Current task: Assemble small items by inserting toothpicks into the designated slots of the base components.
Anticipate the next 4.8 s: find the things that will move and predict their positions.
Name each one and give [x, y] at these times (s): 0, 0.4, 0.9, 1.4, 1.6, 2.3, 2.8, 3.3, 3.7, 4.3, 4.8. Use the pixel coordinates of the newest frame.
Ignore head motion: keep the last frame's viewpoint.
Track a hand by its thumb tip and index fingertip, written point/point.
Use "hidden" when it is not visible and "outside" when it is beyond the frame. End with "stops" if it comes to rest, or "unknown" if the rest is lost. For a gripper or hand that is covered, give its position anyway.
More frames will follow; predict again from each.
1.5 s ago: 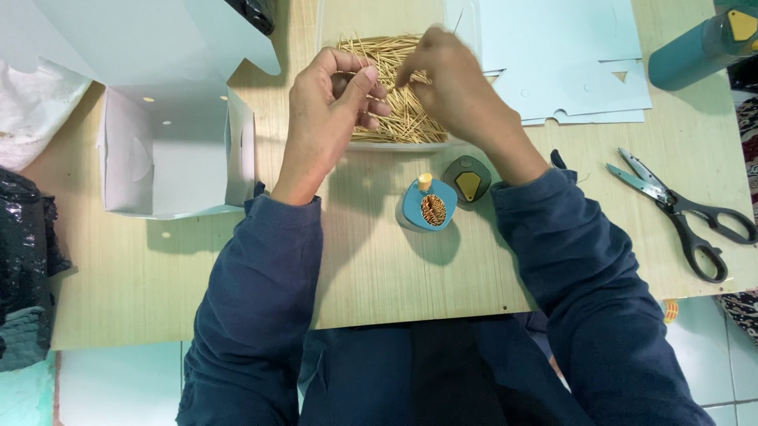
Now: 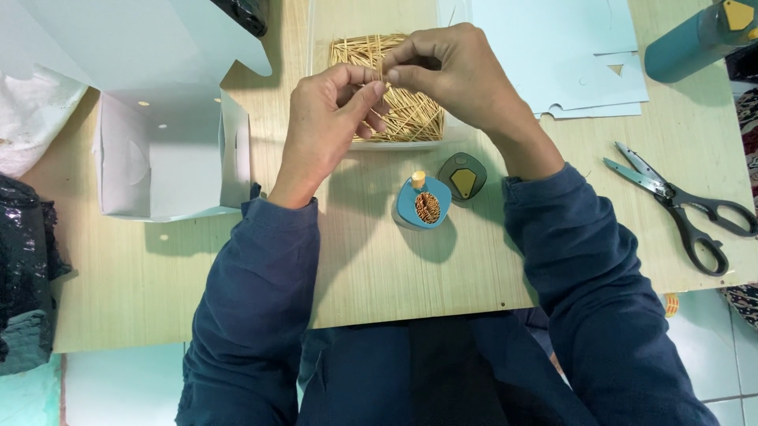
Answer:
small bunch of toothpicks: [379, 73] [377, 72] [378, 69] [389, 75] [405, 90] [437, 194] [425, 208] [421, 208] [420, 209] [421, 204] hidden
left hand: [383, 83]/[385, 89] [382, 83]/[383, 86] [381, 76]/[383, 82] [392, 87]/[388, 90] [408, 102]/[407, 106] [430, 198]/[433, 208] [411, 204]/[427, 208] [404, 201]/[417, 206] [411, 204]/[416, 211] [409, 204]/[409, 209] [366, 80]/[379, 69]
right hand: [386, 73]/[382, 71] [430, 115]/[418, 125] [391, 65]/[398, 68] [392, 70]/[393, 73] [403, 68]/[408, 74] [437, 178]/[446, 183] [434, 209]/[435, 202] [425, 217]/[443, 216] [426, 221]/[431, 210] [428, 209]/[437, 200] [408, 88]/[412, 87]

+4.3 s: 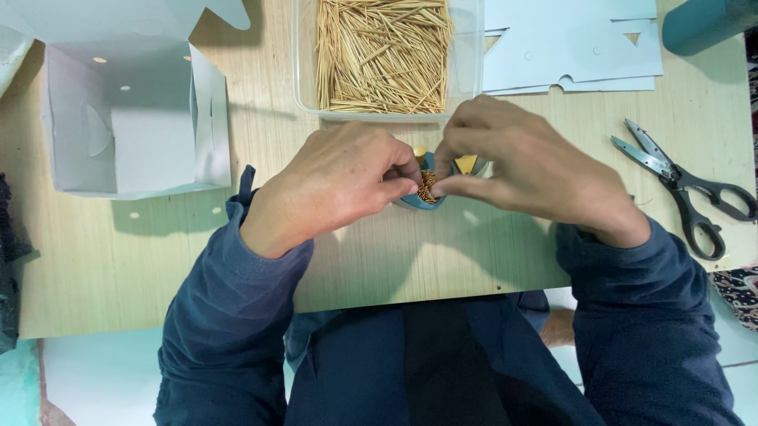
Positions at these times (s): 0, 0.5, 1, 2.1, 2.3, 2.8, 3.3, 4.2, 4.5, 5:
small bunch of toothpicks: hidden hidden hidden [358, 45] [366, 47] [368, 47] [398, 53] [372, 41] [374, 40] [392, 42]
left hand: [413, 186]/[412, 191] [368, 40]/[384, 27] [367, 42]/[383, 30] [358, 33]/[360, 30] [370, 43]/[380, 43] [372, 45]/[382, 42] [398, 62]/[400, 68] [376, 36]/[374, 47] [379, 44]/[383, 47] [394, 58]/[393, 59]
right hand: [434, 192]/[444, 181] [417, 52]/[421, 51] [410, 71]/[402, 78] [430, 69]/[416, 86] [422, 79]/[437, 88] [402, 49]/[412, 61] [398, 35]/[404, 41] [409, 55]/[409, 76] [409, 28]/[406, 33] [395, 16]/[400, 19]

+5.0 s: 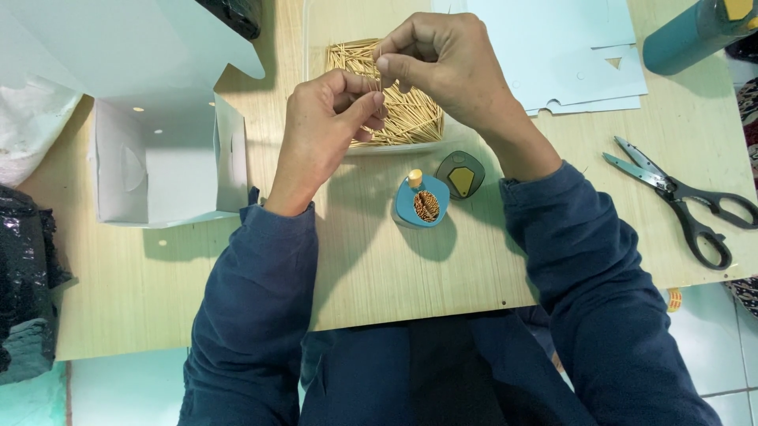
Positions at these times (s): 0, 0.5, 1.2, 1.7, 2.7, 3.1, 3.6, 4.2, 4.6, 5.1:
small bunch of toothpicks: [378, 83] [370, 83] [382, 84] [388, 86] [433, 198] [419, 207] [419, 204] [417, 205] [422, 207] hidden
left hand: [381, 95]/[380, 96] [374, 88]/[374, 90] [382, 89]/[380, 93] [393, 97]/[389, 100] [432, 205]/[429, 199] [410, 203]/[409, 205] [405, 200]/[405, 203] [399, 202]/[406, 206] [398, 201]/[394, 202] [420, 241]/[417, 167]
right hand: [377, 62]/[382, 64] [409, 94]/[415, 110] [384, 73]/[390, 79] [389, 76]/[399, 82] [434, 192]/[439, 189] [421, 208]/[433, 203] [430, 205]/[440, 193] [419, 220]/[435, 202] [425, 201]/[445, 184] [409, 195]/[443, 187]

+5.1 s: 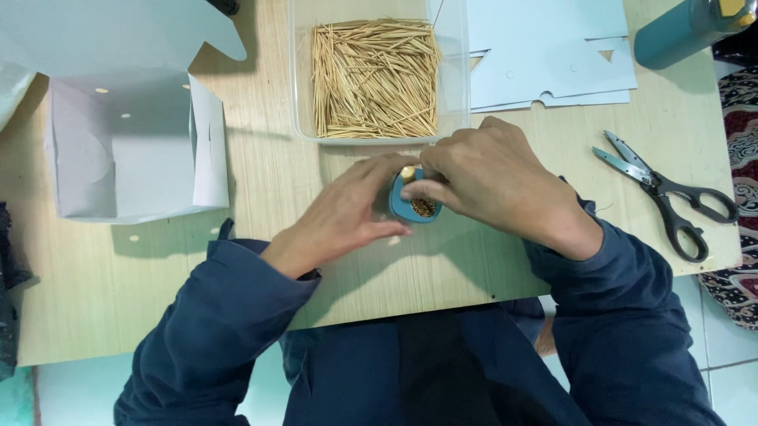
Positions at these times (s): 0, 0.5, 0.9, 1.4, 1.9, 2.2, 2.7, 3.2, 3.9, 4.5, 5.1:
blue toothpick dispenser body: [413, 199] [412, 199] [414, 194] [410, 193] [407, 197] [392, 201] [390, 200] [391, 201] [394, 202] [391, 201] [401, 204]
smoky dispenser lid with yellow tab: [452, 169] [452, 169] [452, 169] [452, 169] [498, 162] [431, 203] stops
left hand: [416, 238]/[414, 159] [424, 234]/[421, 173] [422, 235]/[420, 170] [421, 235]/[411, 168] [418, 228]/[404, 178] [416, 230]/[404, 177] [414, 230]/[405, 175] [417, 231]/[408, 174] [413, 236]/[411, 177] stops
right hand: [406, 189]/[441, 182] [416, 196]/[454, 186] [436, 169]/[444, 162] [455, 167]/[484, 123] [472, 188]/[513, 121] [421, 225]/[422, 162] [421, 229]/[416, 168] [415, 229]/[406, 166] [416, 231]/[413, 159] [419, 238]/[426, 149] [422, 236]/[429, 181]

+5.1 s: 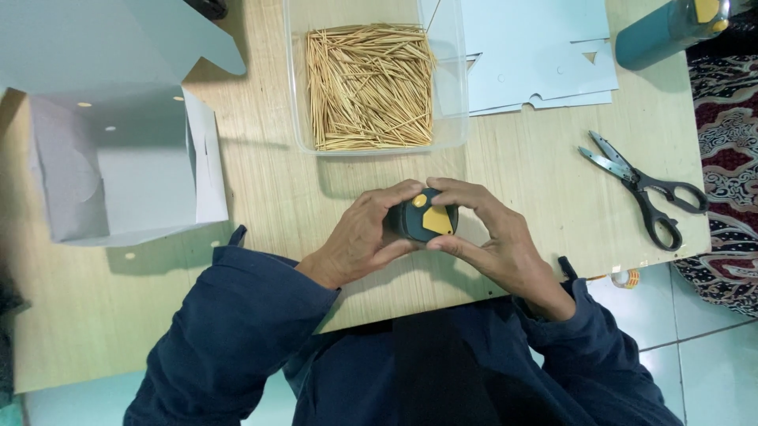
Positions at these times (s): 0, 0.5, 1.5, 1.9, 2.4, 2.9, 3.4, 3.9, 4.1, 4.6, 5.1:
blue toothpick dispenser body: [406, 218] [437, 272] outside outside outside outside [2, 391] stops
smoky dispenser lid with yellow tab: [429, 215] [427, 223] outside outside outside outside outside stops
blue toothpick dispenser body: [646, 41] [646, 41] [646, 41] [646, 41] [646, 41] [646, 41] [646, 41] [646, 41] [646, 41] [399, 104] [441, 156]
smoky dispenser lid with yellow tab: [699, 17] [699, 17] [699, 17] [699, 17] [699, 17] [699, 17] [699, 17] [699, 17] [699, 17] [401, 78] [479, 137]
left hand: [423, 244]/[417, 191] [431, 254]/[396, 196] [167, 343]/[80, 222] [68, 242]/[8, 136] [95, 226]/[50, 130] [103, 227]/[42, 120] [243, 212]/[207, 137] [384, 153]/[384, 104] [408, 127]/[388, 86] [412, 112]/[384, 78] [463, 172]/[438, 130]
right hand: [427, 247]/[432, 195] [412, 288]/[425, 209] [205, 329]/[117, 220] [74, 239]/[14, 138] [83, 225]/[46, 131] [100, 229]/[48, 114] [252, 201]/[220, 109] [405, 142]/[399, 85] [425, 106]/[429, 55] [396, 98]/[406, 48] [472, 168]/[488, 98]

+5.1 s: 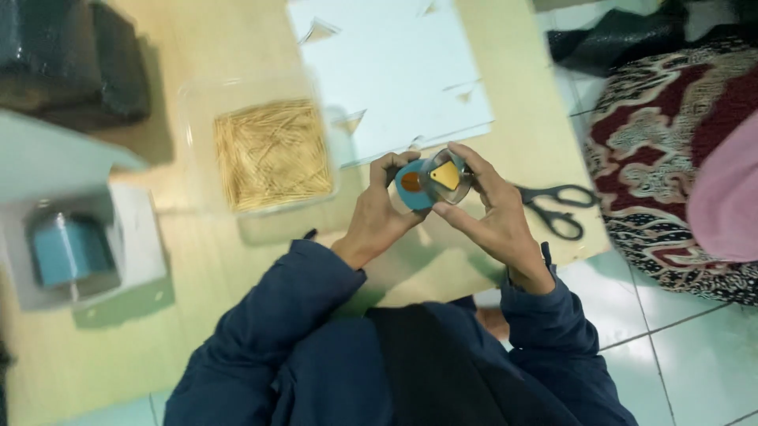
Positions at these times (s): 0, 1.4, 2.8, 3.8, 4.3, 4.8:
blue toothpick dispenser body: [415, 186] [421, 224] stops
smoky dispenser lid with yellow tab: [445, 176] [463, 199] stops
left hand: [430, 206]/[407, 166] [362, 184]/[362, 170] [371, 103]/[390, 87] [370, 116]/[382, 96] [393, 127]/[389, 99] [391, 129]/[390, 113]
right hand: [431, 209]/[451, 143] [454, 190]/[451, 164] [416, 165]/[417, 157] [390, 164]/[402, 158] [395, 113]/[393, 110] [381, 147]/[398, 143]

